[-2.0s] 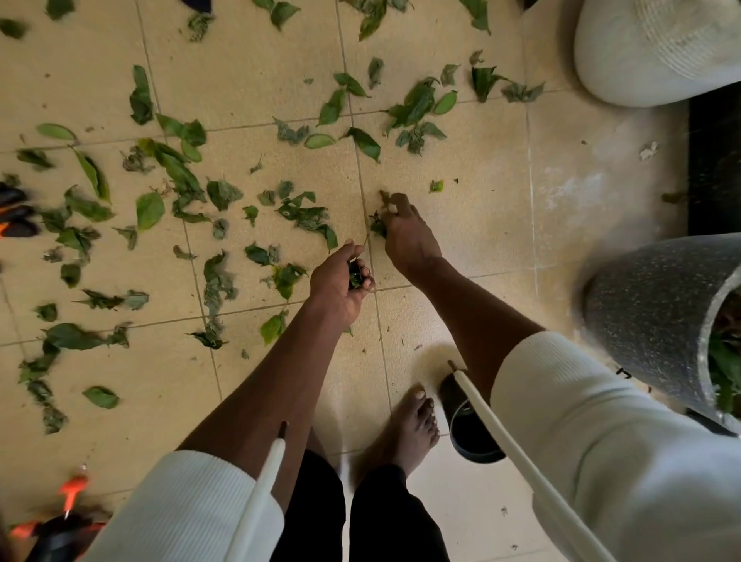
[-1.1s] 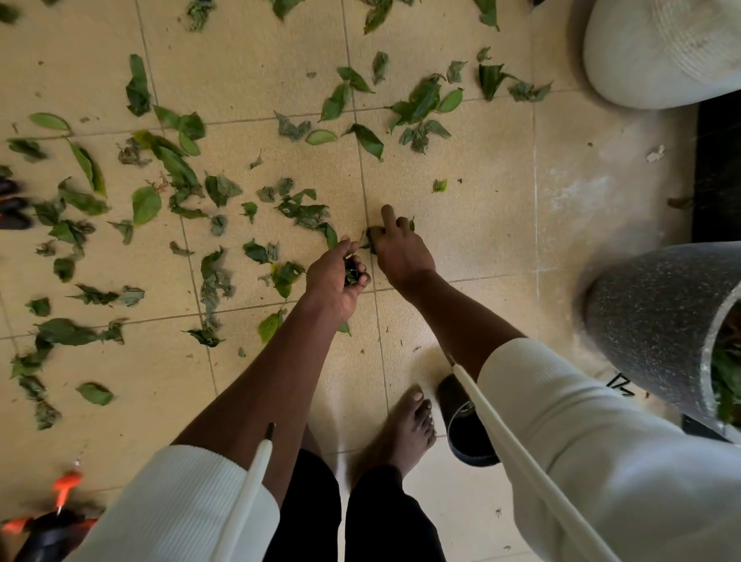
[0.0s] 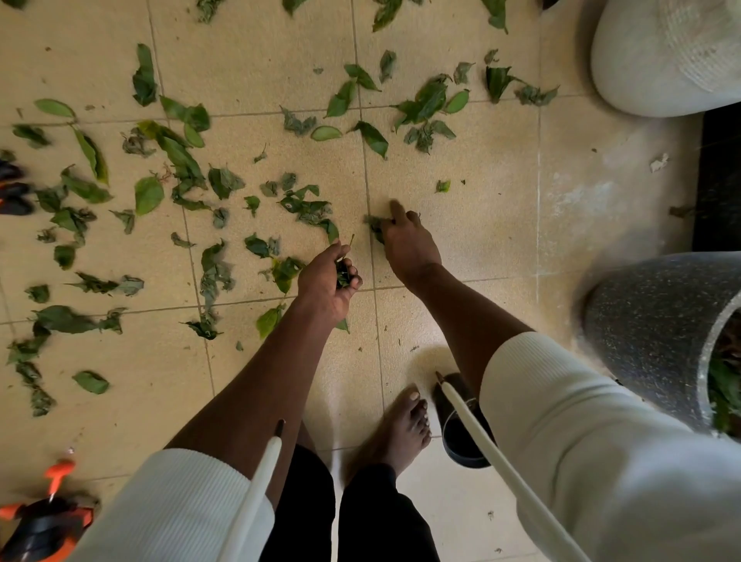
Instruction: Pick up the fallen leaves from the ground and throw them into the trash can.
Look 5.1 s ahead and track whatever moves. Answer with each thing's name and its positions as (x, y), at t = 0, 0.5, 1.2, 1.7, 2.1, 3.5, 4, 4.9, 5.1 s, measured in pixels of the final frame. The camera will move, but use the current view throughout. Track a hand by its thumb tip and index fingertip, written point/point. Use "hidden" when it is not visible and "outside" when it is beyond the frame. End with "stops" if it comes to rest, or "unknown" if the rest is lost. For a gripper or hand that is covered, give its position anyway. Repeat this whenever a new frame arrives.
bunch of green leaves: (343, 275) (351, 261) (344, 275) (342, 287) (332, 305) (300, 356) (270, 383) (225, 405) (209, 413)
left hand: (346, 246)/(351, 251) (355, 233)/(359, 238) (347, 247)/(353, 252) (343, 259)/(347, 264) (322, 270)/(340, 281) (297, 334)/(310, 330) (246, 349)/(268, 356) (221, 377)/(223, 369) (224, 385)/(204, 388)
right hand: (394, 241)/(388, 226) (451, 184)/(463, 156) (381, 237)/(377, 223) (409, 247)/(414, 211) (392, 279)/(392, 269) (330, 375)/(308, 364) (296, 383)/(270, 380) (239, 391)/(236, 396) (219, 417)/(202, 425)

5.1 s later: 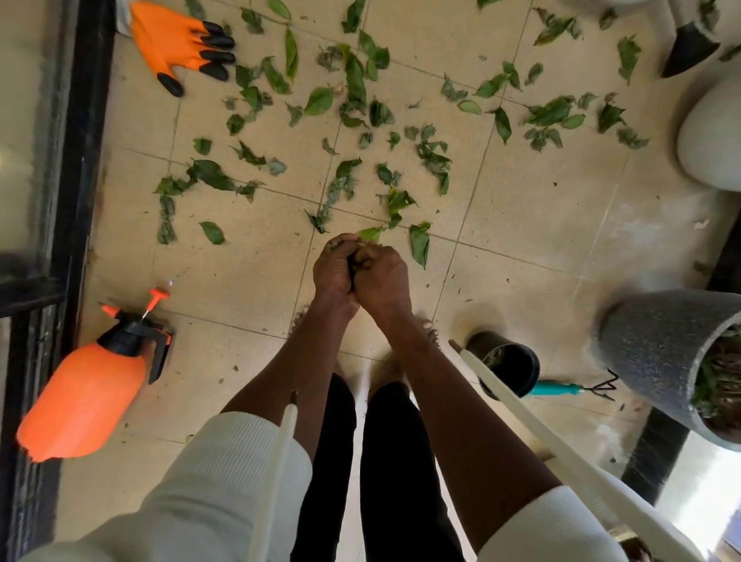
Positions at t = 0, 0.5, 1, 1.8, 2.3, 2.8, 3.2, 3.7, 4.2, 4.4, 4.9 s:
bunch of green leaves: (353, 265) (352, 249) (347, 261) (336, 247) (323, 239) (295, 244) (296, 244) (294, 252) (297, 252) (299, 254) (312, 256)
handful of green leaves: hidden (418, 238) (399, 259) (361, 219) (354, 220) (333, 188) (342, 194) (315, 184) (320, 219) (323, 216) (356, 210)
left hand: (365, 252)/(357, 246) (360, 243)/(348, 238) (353, 251)/(349, 241) (340, 237)/(336, 226) (328, 228)/(321, 219) (293, 231)/(289, 224) (295, 232)/(291, 224) (293, 238)/(290, 229) (297, 240)/(292, 231) (299, 242)/(294, 232) (312, 245)/(307, 234)
right hand: (363, 270)/(349, 271) (420, 274)/(421, 232) (407, 255)/(400, 248) (373, 213)/(369, 214) (367, 220)/(357, 211) (347, 191)/(343, 176) (362, 192)/(352, 186) (328, 215)/(314, 183) (338, 230)/(332, 225) (339, 229)/(332, 226) (373, 212)/(362, 197)

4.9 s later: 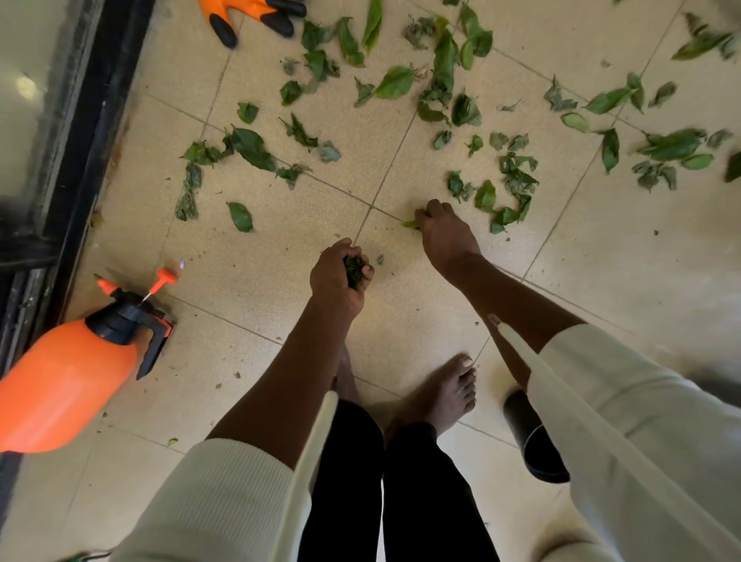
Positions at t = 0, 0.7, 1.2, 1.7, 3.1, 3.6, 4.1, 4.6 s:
bunch of green leaves: (354, 270) (372, 281) (351, 287) (362, 290) (411, 251) (398, 255) (406, 254) (405, 249)
handful of green leaves: (413, 222) (428, 260) (374, 271) (451, 253) (467, 201) (442, 202) (473, 194) (477, 208)
left hand: (357, 256)/(353, 242) (379, 268)/(372, 254) (356, 273)/(351, 262) (369, 277)/(364, 262) (419, 237)/(415, 222) (407, 241)/(403, 227) (415, 240)/(412, 224) (416, 235)/(412, 220)
right hand: (433, 228)/(422, 208) (442, 267)/(437, 263) (391, 270)/(376, 249) (465, 256)/(456, 244) (484, 219)/(474, 211) (455, 221)/(446, 200) (484, 204)/(492, 152) (492, 213)/(484, 200)

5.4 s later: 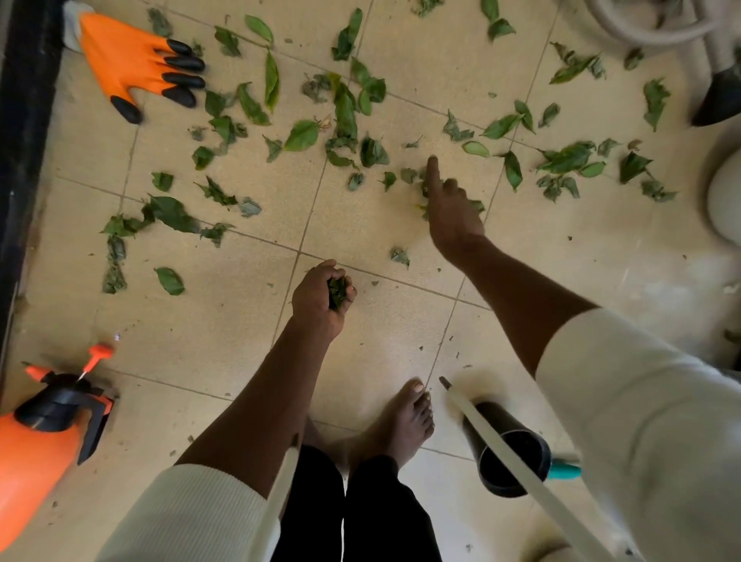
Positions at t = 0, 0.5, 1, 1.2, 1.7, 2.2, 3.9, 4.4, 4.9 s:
bunch of green leaves: (337, 292) (342, 286) (338, 300) (329, 307) (332, 308) (315, 332) hidden (114, 303) (127, 268)
handful of green leaves: (427, 204) (429, 228) (382, 280) (383, 284) (449, 279) (405, 290) hidden hidden hidden
left hand: (344, 277)/(338, 263) (349, 273)/(344, 257) (345, 287)/(339, 272) (335, 293)/(330, 278) (339, 295)/(334, 279) (322, 318)/(316, 303) unknown
right hand: (440, 218)/(434, 156) (447, 228)/(437, 219) (393, 285)/(389, 275) (398, 285)/(388, 268) (441, 279)/(466, 246) (421, 300)/(414, 284) unknown

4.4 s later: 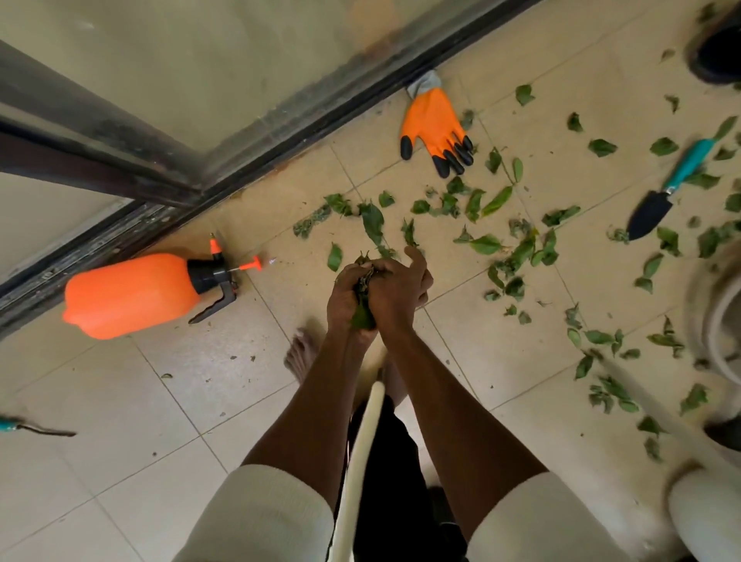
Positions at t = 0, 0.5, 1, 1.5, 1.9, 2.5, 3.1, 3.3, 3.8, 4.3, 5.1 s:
bunch of green leaves: (364, 295) (352, 257) (341, 264) (333, 257) (339, 255) (346, 257) (339, 243) (333, 247) (317, 249) (292, 257) (292, 283)
handful of green leaves: hidden hidden (397, 272) (385, 259) (394, 264) (413, 255) (402, 224) (368, 216) (359, 230) (337, 237) (362, 285)
right hand: (381, 276)/(377, 264) (413, 251)/(406, 251) (371, 275)/(403, 272) (388, 265)/(397, 235) (397, 270)/(394, 266) (427, 266)/(413, 254) (410, 225)/(406, 221) (369, 229)/(370, 220) (373, 235)/(358, 217) (346, 236)/(343, 233) (371, 288)/(366, 277)

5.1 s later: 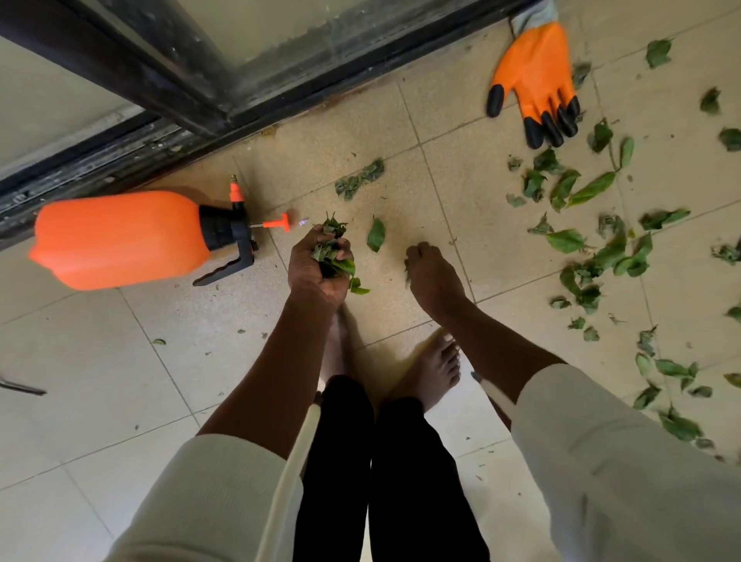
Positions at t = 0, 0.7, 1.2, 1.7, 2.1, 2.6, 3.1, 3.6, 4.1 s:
bunch of green leaves: (333, 254) (303, 248) (273, 247) (224, 246) hidden hidden hidden hidden hidden
handful of green leaves: (409, 268) (354, 201) (349, 208) (339, 279) hidden hidden hidden hidden hidden
left hand: (338, 240)/(328, 234) (303, 245)/(294, 231) unknown
right hand: (420, 272)/(416, 258) (366, 202)/(375, 185) (360, 209)/(362, 195) (331, 290)/(327, 274) (117, 476)/(24, 460) unknown

